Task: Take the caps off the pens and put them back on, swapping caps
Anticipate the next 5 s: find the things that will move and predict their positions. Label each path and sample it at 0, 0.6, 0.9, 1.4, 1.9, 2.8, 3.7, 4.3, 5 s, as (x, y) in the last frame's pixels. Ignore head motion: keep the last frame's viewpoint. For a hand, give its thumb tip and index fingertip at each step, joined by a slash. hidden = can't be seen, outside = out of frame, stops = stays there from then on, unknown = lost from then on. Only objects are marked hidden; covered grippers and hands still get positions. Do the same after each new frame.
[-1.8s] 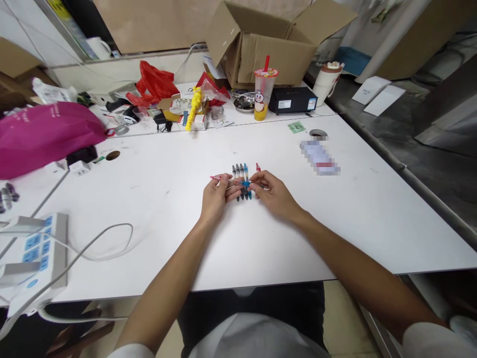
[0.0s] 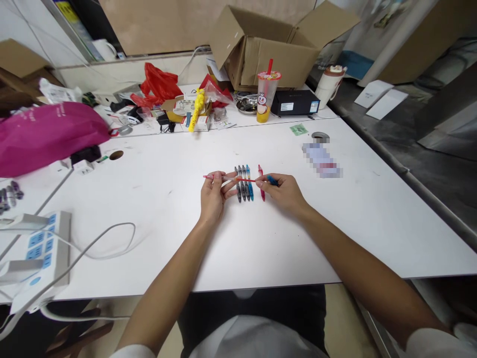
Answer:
red and clear pen body: (221, 178) (210, 176) (217, 177) (220, 180) (223, 181) (230, 182) (228, 181) (230, 182) (256, 176)
blue pen grip cap: (273, 181) (277, 178) (275, 180) (272, 180) (265, 186) (252, 188) (249, 196) (242, 204) (258, 192)
left hand: (220, 169)/(225, 175) (208, 168)/(212, 171) (217, 169)/(218, 175) (218, 171)/(221, 177) (224, 172)/(224, 178) (232, 175)/(230, 180) (230, 175)/(218, 167) (234, 176)/(221, 164) (232, 178)/(233, 180)
right hand: (256, 182)/(256, 184) (260, 177)/(261, 181) (257, 181)/(258, 183) (260, 179)/(257, 179) (255, 188)/(250, 183) (251, 191)/(251, 191) (251, 188)/(249, 192) (244, 218)/(233, 204) (256, 197)/(251, 192)

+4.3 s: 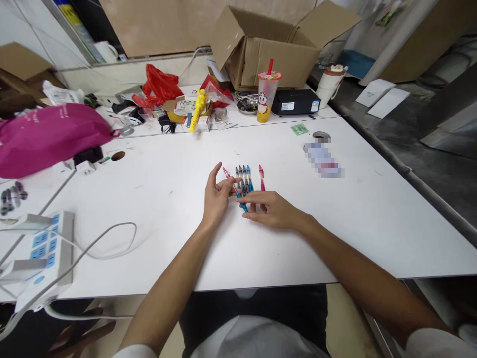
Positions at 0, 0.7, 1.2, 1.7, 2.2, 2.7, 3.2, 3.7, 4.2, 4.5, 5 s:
red and clear pen body: (231, 182) (256, 176) stops
blue pen grip cap: (243, 204) (257, 192) stops
blue and clear pen body: (249, 174) (249, 174) (249, 174) (250, 173) (227, 175) (226, 182) (227, 182) (227, 182) (228, 183) (228, 184) (217, 180)
blue pen grip cap: (251, 187) (251, 187) (251, 187) (253, 189) (248, 185) (248, 189) (254, 187) (250, 186) (254, 187) (252, 189) (273, 174)
left hand: (234, 176)/(222, 164) (232, 178)/(234, 181) (233, 179)/(235, 182) (234, 179)/(235, 182) (224, 171)/(230, 173) (234, 173)/(234, 181) (230, 172)/(234, 180) (229, 173)/(232, 178) (230, 173)/(232, 179) (226, 172)/(232, 182) (209, 169)/(217, 177)
right hand: (245, 218)/(234, 204) (257, 197)/(252, 192) (254, 203)/(247, 190) (256, 192)/(249, 187) (258, 189)/(247, 185) (250, 192)/(249, 204) (251, 190)/(248, 190) (253, 188)/(251, 185) (252, 190)/(249, 186) (256, 192)/(253, 197) (269, 173)/(273, 175)

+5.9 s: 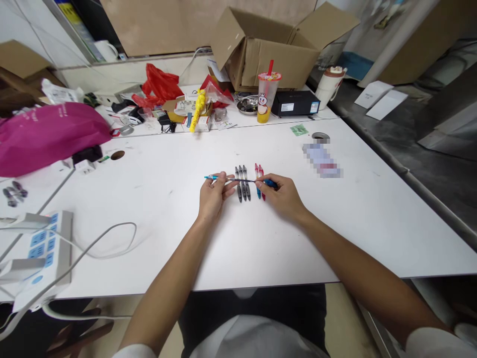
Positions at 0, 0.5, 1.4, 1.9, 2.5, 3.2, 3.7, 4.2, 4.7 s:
blue and clear pen body: (220, 179) (221, 178) (215, 175) (222, 178) (222, 178) (228, 182) stops
blue pen grip cap: (271, 184) (271, 184) (277, 179) (273, 182) (267, 186) (256, 188) (250, 188) (248, 189) (245, 199)
left hand: (226, 170)/(225, 177) (230, 174)/(225, 177) (220, 170)/(217, 171) (230, 174)/(229, 178) (230, 174)/(228, 178) (240, 179)/(232, 179) (237, 179)/(231, 178) (237, 179)/(231, 176) (236, 178)/(223, 169)
right hand: (256, 183)/(255, 186) (255, 184)/(253, 186) (263, 177)/(261, 188) (265, 175)/(255, 184) (256, 188)/(251, 184) (252, 190)/(253, 186) (253, 186)/(255, 197) (250, 190)/(253, 199) (256, 184)/(251, 193)

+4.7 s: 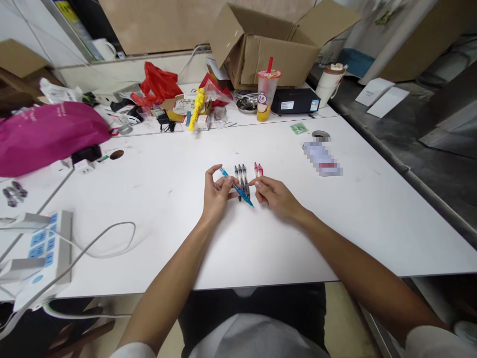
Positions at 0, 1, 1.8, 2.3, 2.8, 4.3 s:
blue and clear pen body: (230, 180) (251, 175) (252, 172) stops
blue pen grip cap: (245, 198) (254, 189) stops
black and clear pen body: (244, 173) (244, 173) (244, 173) (244, 173) (246, 171) (228, 181)
black pen grip cap: (247, 189) (247, 189) (247, 189) (247, 189) (252, 186) (260, 183)
left hand: (235, 177)/(223, 168) (227, 175)/(230, 177) stops
right hand: (256, 183)/(251, 192) (253, 194)/(247, 187) (253, 197)/(249, 190) (251, 199)/(245, 184) (249, 194)/(243, 187) (251, 192)/(249, 196)

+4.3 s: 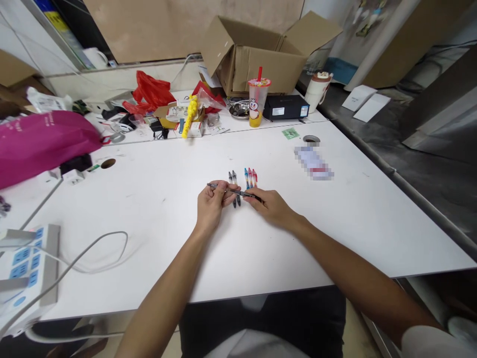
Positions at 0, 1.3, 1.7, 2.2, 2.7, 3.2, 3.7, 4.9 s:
black and clear pen body: (222, 189) (222, 188) (223, 189) (222, 190) (208, 185) (216, 186) (211, 185) (221, 186)
black pen grip cap: (251, 196) (244, 191) (248, 191) (249, 191) (268, 178) (265, 189) (269, 188) (264, 193)
black ink refill: hidden hidden hidden hidden (234, 181) (241, 186) (242, 185) (241, 189)
left hand: (226, 181)/(227, 186) (230, 184)/(228, 187) (229, 182)/(238, 192) (225, 182)/(236, 192) (210, 178)/(214, 184) (223, 180)/(221, 185) (217, 179)/(215, 181) (229, 182)/(224, 185)
right hand: (246, 199)/(245, 203) (248, 192)/(244, 190) (248, 197)/(244, 191) (251, 194)/(245, 192) (264, 179)/(264, 178) (250, 190)/(249, 191) (253, 186)/(252, 188) (248, 193)/(248, 194)

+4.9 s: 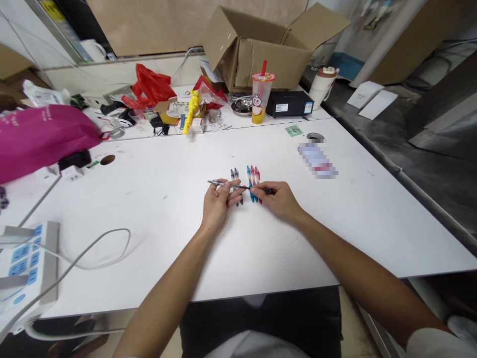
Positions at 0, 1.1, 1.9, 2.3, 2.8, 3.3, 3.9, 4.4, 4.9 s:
black and clear pen body: (223, 184) (227, 185) (226, 184) (225, 184) (226, 185) (226, 185) (226, 184) (227, 186) (244, 176)
black pen grip cap: (267, 191) (255, 191) (250, 189) (250, 190) (251, 191) (247, 196) (249, 202) (241, 205) (248, 193)
left hand: (231, 180)/(226, 183) (234, 182)/(229, 183) (233, 182)/(226, 183) (232, 182)/(226, 183) (232, 182)/(227, 184) (234, 183)/(229, 184) (232, 183)/(218, 172) (232, 182)/(222, 173) (226, 182)/(227, 180)
right hand: (251, 191)/(250, 192) (251, 194)/(248, 188) (250, 192)/(249, 192) (250, 192)/(250, 194) (249, 193)/(251, 196) (250, 191)/(248, 205) (250, 193)/(244, 209) (245, 217)/(234, 199) (244, 205)/(240, 192)

